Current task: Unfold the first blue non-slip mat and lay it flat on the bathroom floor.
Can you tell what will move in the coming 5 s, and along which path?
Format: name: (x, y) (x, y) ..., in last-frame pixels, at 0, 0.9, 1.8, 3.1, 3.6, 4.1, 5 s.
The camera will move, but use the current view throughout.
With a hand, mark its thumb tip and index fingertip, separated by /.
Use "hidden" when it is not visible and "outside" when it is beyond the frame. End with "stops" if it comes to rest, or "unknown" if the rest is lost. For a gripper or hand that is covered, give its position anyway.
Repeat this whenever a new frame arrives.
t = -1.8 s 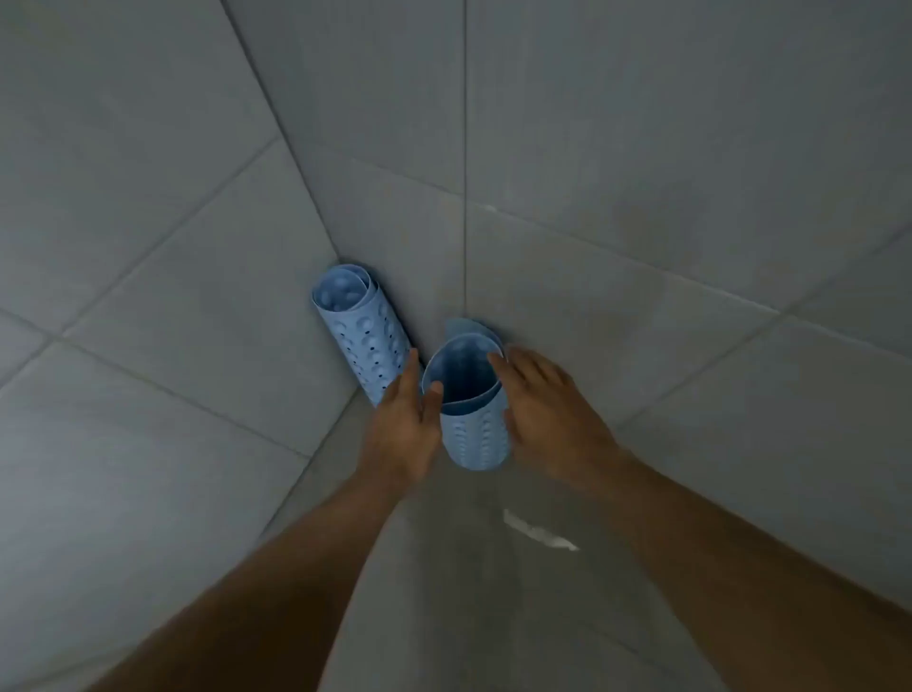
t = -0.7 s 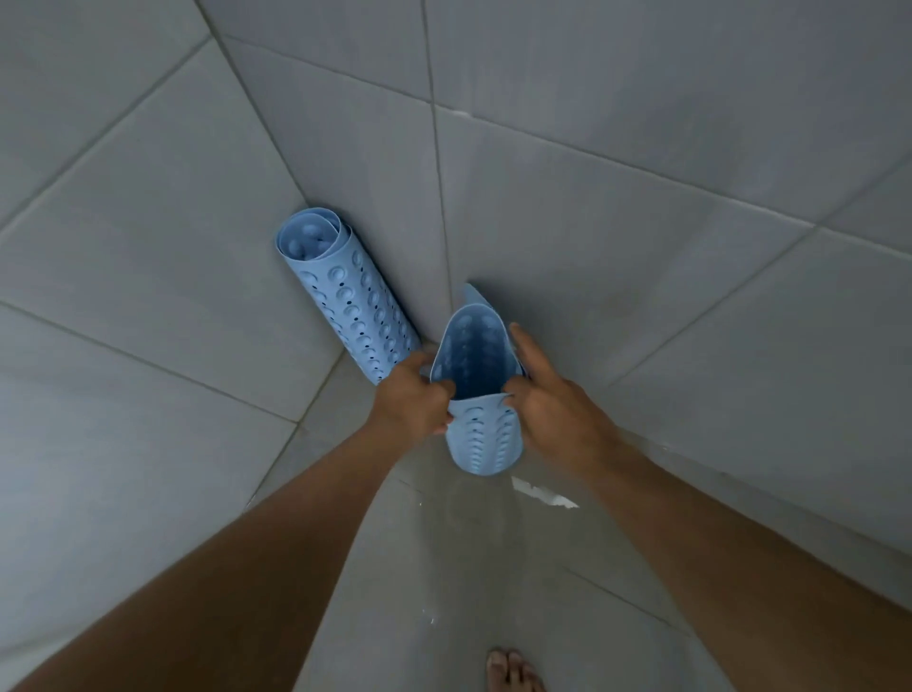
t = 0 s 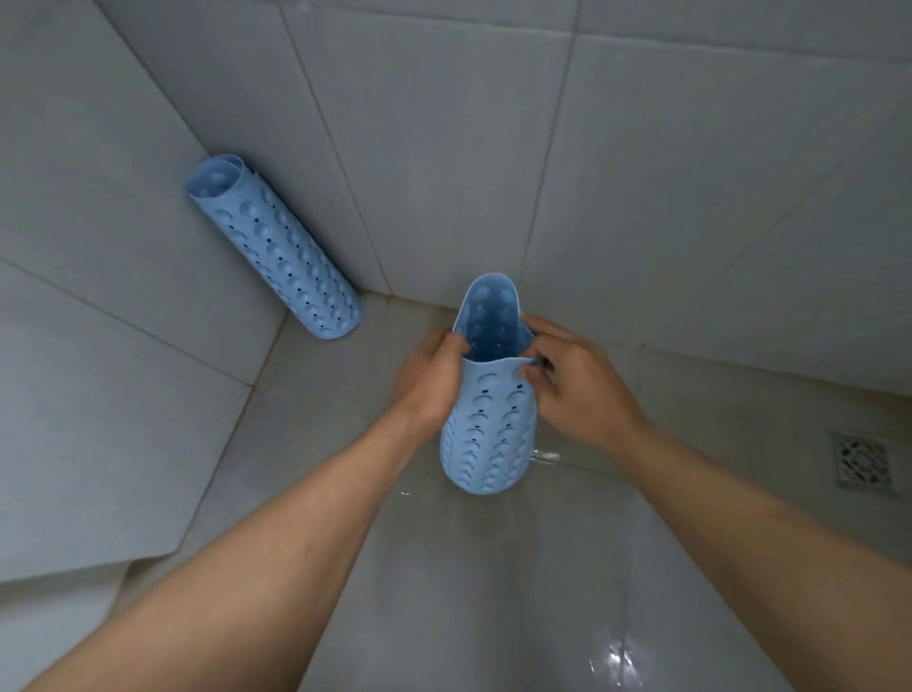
blue non-slip bath mat: (489, 391) (576, 435) (576, 457) (593, 470) (576, 472) (562, 472) (571, 480)
left hand: (464, 337)/(481, 344) (562, 470)/(562, 399) (635, 426)/(614, 416) (528, 453)/(537, 422) (539, 468)/(526, 439) (504, 463)/(488, 433) (559, 484)/(545, 451)
right hand: (527, 365)/(530, 374) (611, 415)/(628, 356) (631, 417)/(582, 397) (611, 449)/(625, 433) (589, 471)/(592, 440) (575, 493)/(612, 448) (626, 509)/(657, 465)

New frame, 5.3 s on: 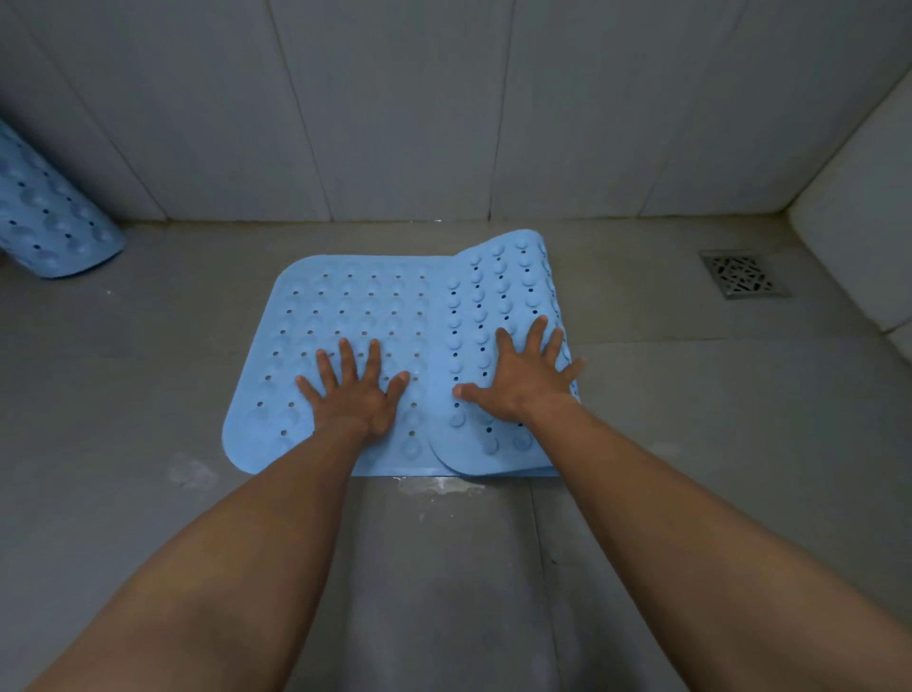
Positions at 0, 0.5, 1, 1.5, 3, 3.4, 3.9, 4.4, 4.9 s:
blue non-slip bath mat: (410, 360) (410, 359) (425, 365) (452, 364) (447, 351) stops
left hand: (403, 373)/(371, 339) (414, 375)/(397, 342) (510, 381)/(482, 344) (572, 384)/(563, 347) (350, 351)/(309, 329) (348, 347)/(309, 324) (349, 355)/(307, 331) (348, 355)/(308, 332) (336, 291)/(315, 270)
right hand: (456, 386)/(504, 326) (513, 385)/(537, 320) (568, 392)/(606, 337) (671, 393)/(679, 318) (517, 376)/(550, 334) (516, 372)/(550, 331) (516, 376)/(549, 334) (515, 378)/(551, 336) (410, 309)/(429, 280)

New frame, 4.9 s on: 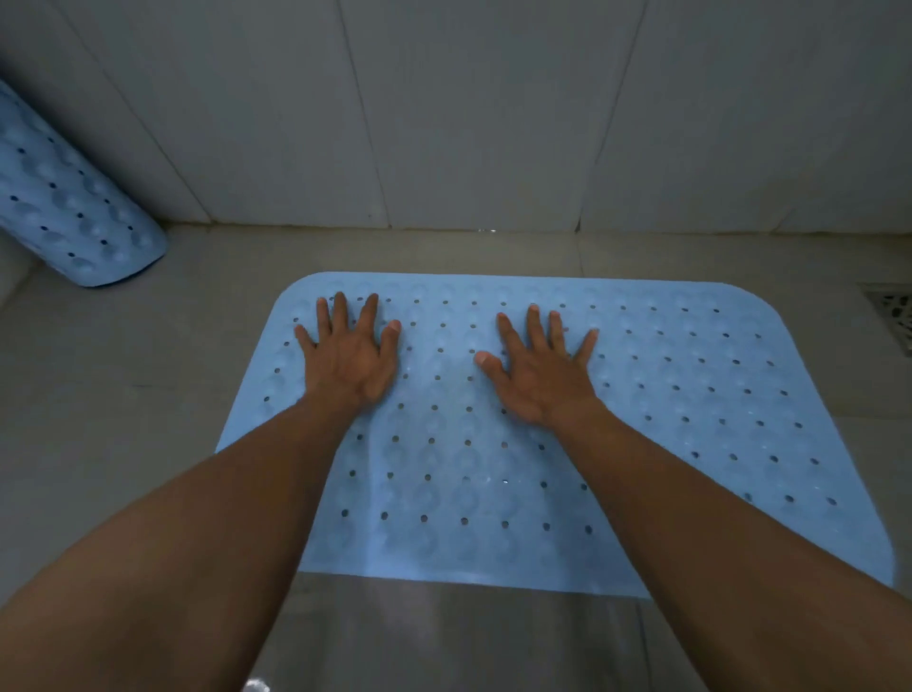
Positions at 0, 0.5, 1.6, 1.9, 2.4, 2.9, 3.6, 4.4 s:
left hand: (393, 323)/(369, 293) (380, 319)/(366, 284) (551, 324)/(532, 290) (614, 341)/(596, 301) (617, 338)/(595, 297) (582, 342)/(565, 302) (369, 429)/(347, 375) (373, 423)/(349, 376)
right hand: (482, 351)/(504, 311) (416, 327)/(423, 291) (618, 332)/(636, 294) (666, 345)/(686, 308) (670, 345)/(689, 308) (655, 345)/(690, 310) (415, 437)/(446, 386) (432, 443)/(449, 383)

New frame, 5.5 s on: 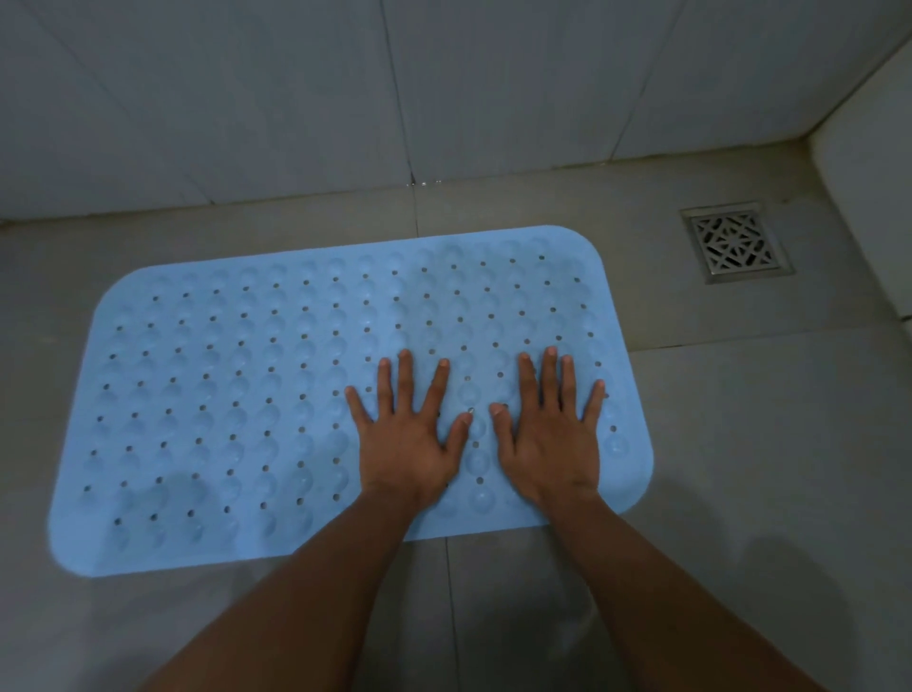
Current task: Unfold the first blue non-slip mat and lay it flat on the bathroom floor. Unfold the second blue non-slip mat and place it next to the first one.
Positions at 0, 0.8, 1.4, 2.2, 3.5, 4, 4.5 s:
left hand: (462, 413)/(436, 361) (450, 419)/(430, 360) (350, 385)/(328, 329) outside outside outside outside
right hand: (500, 407)/(532, 359) (501, 405)/(529, 354) (415, 367)/(440, 305) outside outside unknown

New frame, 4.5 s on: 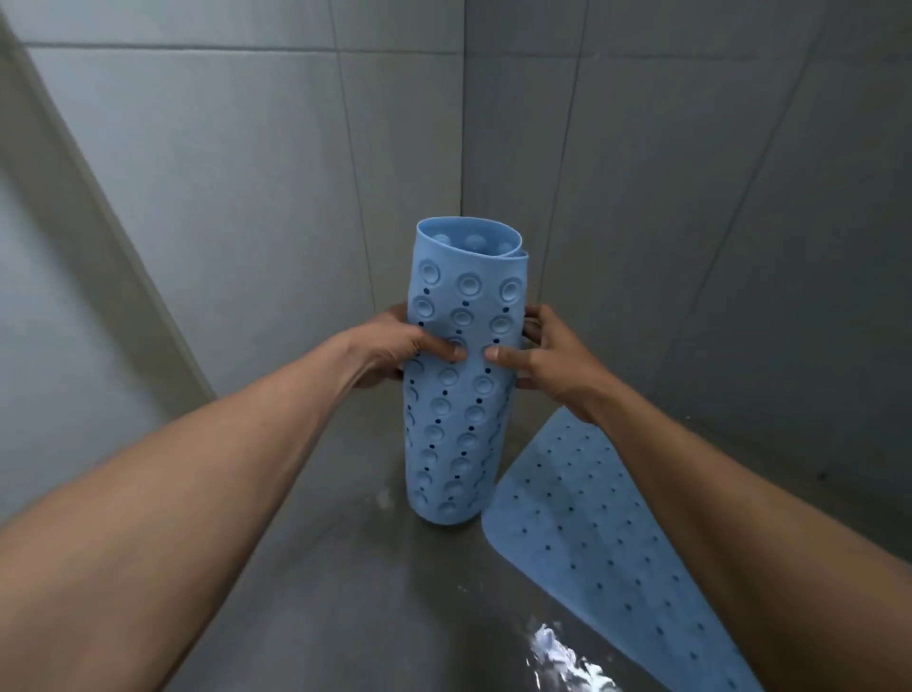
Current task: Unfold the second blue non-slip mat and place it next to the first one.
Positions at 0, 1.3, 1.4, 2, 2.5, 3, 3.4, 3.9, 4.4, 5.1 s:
blue non-slip bath mat: (459, 371) (698, 675) outside outside outside outside outside outside outside outside
left hand: (467, 364)/(466, 330) (701, 525)/(688, 502) (732, 577)/(714, 547) outside outside (538, 678)/outside outside outside outside outside
right hand: (484, 350)/(506, 311) (761, 594)/(791, 515) (792, 641)/(818, 574) outside outside outside outside outside outside outside

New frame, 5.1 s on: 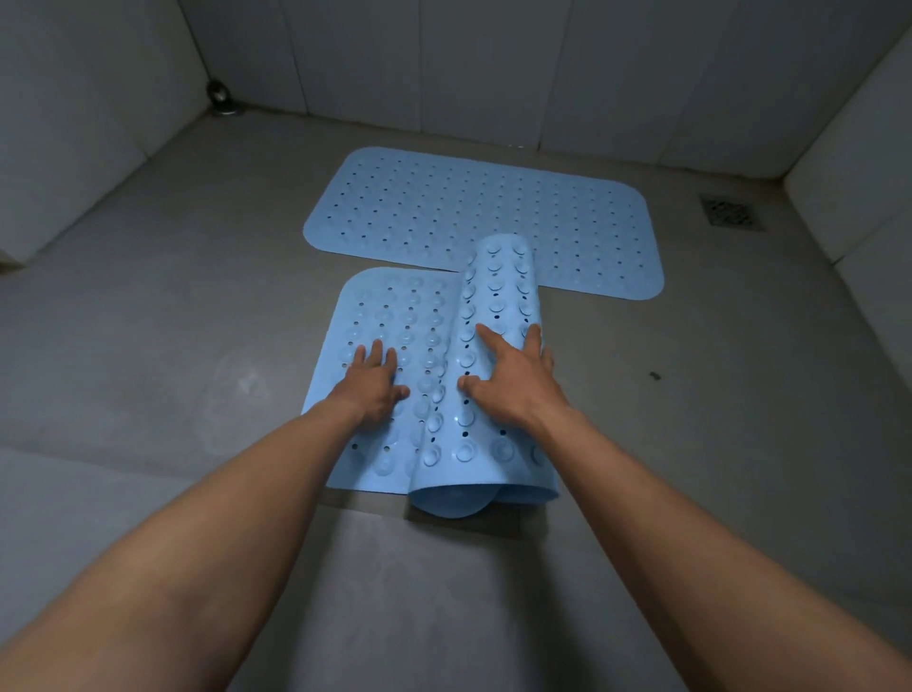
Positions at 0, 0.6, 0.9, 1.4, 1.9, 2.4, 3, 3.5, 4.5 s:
blue non-slip bath mat: (439, 382) (435, 381) (417, 382) (411, 384) (412, 377) (421, 375) (444, 379) (462, 385) (470, 386)
left hand: (404, 386)/(387, 345) (428, 391)/(395, 347) (395, 389)/(366, 344) (411, 390)/(375, 348) (426, 377)/(404, 340) (496, 395)/(466, 354) (574, 407)/(559, 367) (583, 409)/(568, 367) (524, 387)/(491, 347)
right hand: (466, 379)/(484, 322) (445, 391)/(501, 339) (483, 385)/(471, 341) (450, 409)/(494, 348) (507, 413)/(523, 355) (554, 418)/(574, 355) (633, 423)/(654, 360) (656, 424)/(667, 394) (587, 436)/(629, 389)

